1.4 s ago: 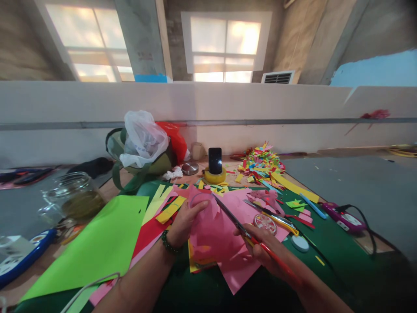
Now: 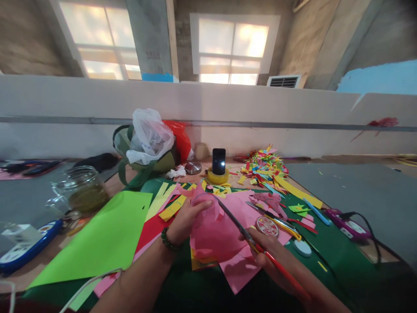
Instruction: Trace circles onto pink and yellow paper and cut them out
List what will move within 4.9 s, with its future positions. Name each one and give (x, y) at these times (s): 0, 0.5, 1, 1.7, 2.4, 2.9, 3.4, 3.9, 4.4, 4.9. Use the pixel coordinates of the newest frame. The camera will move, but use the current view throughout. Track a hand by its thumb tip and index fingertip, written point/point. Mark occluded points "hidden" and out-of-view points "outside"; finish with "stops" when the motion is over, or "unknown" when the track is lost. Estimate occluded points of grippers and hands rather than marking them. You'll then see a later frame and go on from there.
large scissors with red and yellow handles: (253, 243) (255, 245) (254, 246) (252, 220) (249, 240) (251, 245) (249, 243) (252, 236) (247, 214) (265, 247)
pink paper sheet with circular cutouts: (214, 233) (213, 236) (215, 247) (225, 260) (225, 257) stops
pink paper circle: hidden hidden (208, 214) (213, 222) (205, 210) (207, 210) (207, 210) (208, 211) (224, 230) (212, 210)
left hand: (215, 202)/(211, 206) (216, 205)/(212, 208) (217, 209)/(214, 213) (227, 220)/(219, 224) (216, 203)/(214, 205) (216, 203)/(215, 206) (216, 203)/(214, 206) (220, 207)/(215, 207) (234, 229)/(231, 232) (220, 203)/(216, 205)
right hand: (256, 255)/(237, 244) (255, 256)/(241, 248) (253, 257)/(240, 248) (238, 229)/(237, 215) (249, 251)/(234, 235) (245, 252)/(231, 240) (247, 252)/(234, 243) (247, 242)/(237, 233) (229, 213)/(231, 200) (261, 258)/(251, 247)

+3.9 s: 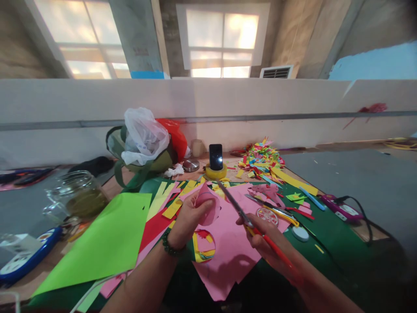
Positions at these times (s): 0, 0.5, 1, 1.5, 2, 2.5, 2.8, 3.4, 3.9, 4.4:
large scissors with red and yellow handles: (251, 227) (246, 206) (264, 236) (257, 239) (255, 237) (252, 235) (252, 236) (256, 238) (260, 242) (262, 246)
pink paper circle: (207, 206) (224, 223) (211, 205) (214, 209) (215, 209) (215, 208) (214, 208) (214, 210) (211, 212) (213, 216)
left hand: (219, 202)/(214, 202) (234, 221)/(232, 225) (218, 198)/(215, 200) (223, 203)/(221, 206) (221, 201)/(221, 206) (220, 201)/(220, 205) (220, 201)/(220, 207) (221, 201)/(218, 208) (221, 203)/(216, 211) (224, 208)/(220, 213)
right hand: (247, 233)/(237, 225) (228, 207)/(230, 194) (261, 246)/(251, 238) (255, 249)/(244, 243) (254, 248)/(241, 241) (251, 245)/(233, 234) (252, 244)/(234, 234) (253, 245)/(242, 242) (256, 252)/(246, 248) (262, 261)/(249, 250)

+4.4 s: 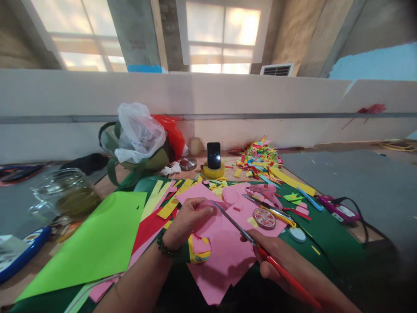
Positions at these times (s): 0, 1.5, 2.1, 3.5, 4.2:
large scissors with red and yellow handles: (258, 249) (264, 255) (266, 256) (339, 278) outside
pink paper sheet with circular cutouts: (222, 249) (222, 249) (222, 249) (227, 240) (225, 238)
left hand: (219, 209)/(216, 214) (221, 215)/(217, 218) (221, 216)/(217, 220) (215, 197)/(210, 202) (233, 220)/(227, 197)
right hand: (258, 266)/(244, 252) (269, 283)/(250, 257) (266, 284)/(249, 254) (345, 298)/(302, 262) outside/(344, 296)

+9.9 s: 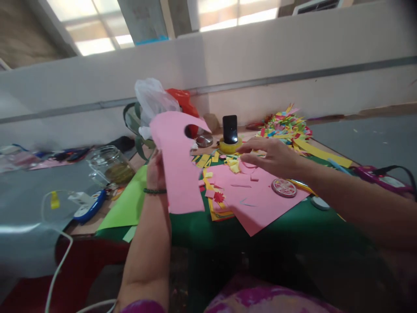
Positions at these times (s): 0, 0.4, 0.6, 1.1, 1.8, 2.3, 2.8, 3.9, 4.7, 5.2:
pink paper sheet with circular cutouts: (179, 158) (225, 153) (318, 82) (254, 224) (240, 205) (235, 207) (231, 211) (234, 202) stops
left hand: (166, 149)/(170, 146) (198, 147)/(200, 143) (220, 187)/(216, 168) (224, 189)/(224, 178) (235, 205)/(236, 194) (245, 234)/(237, 205) (216, 185)/(221, 180) (247, 211)/(256, 181) (223, 164)/(225, 157) (219, 161)/(217, 159)
right hand: (238, 156)/(233, 156) (239, 154)/(239, 145) (319, 133)/(318, 133) (295, 231)/(264, 218) (246, 218)/(236, 211) (253, 234)/(249, 211) (253, 225)/(250, 212) (276, 210)/(273, 229) (247, 192)/(247, 200) (240, 202)/(238, 201)

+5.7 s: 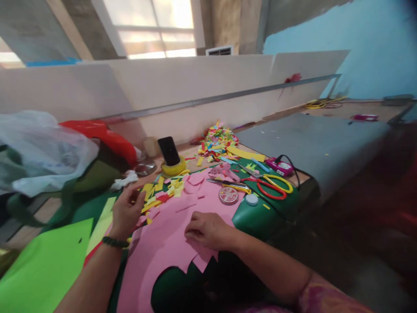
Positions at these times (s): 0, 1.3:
left hand: (145, 192)/(145, 188) (123, 192)/(123, 186)
right hand: (187, 236)/(185, 236) (191, 243)/(188, 247)

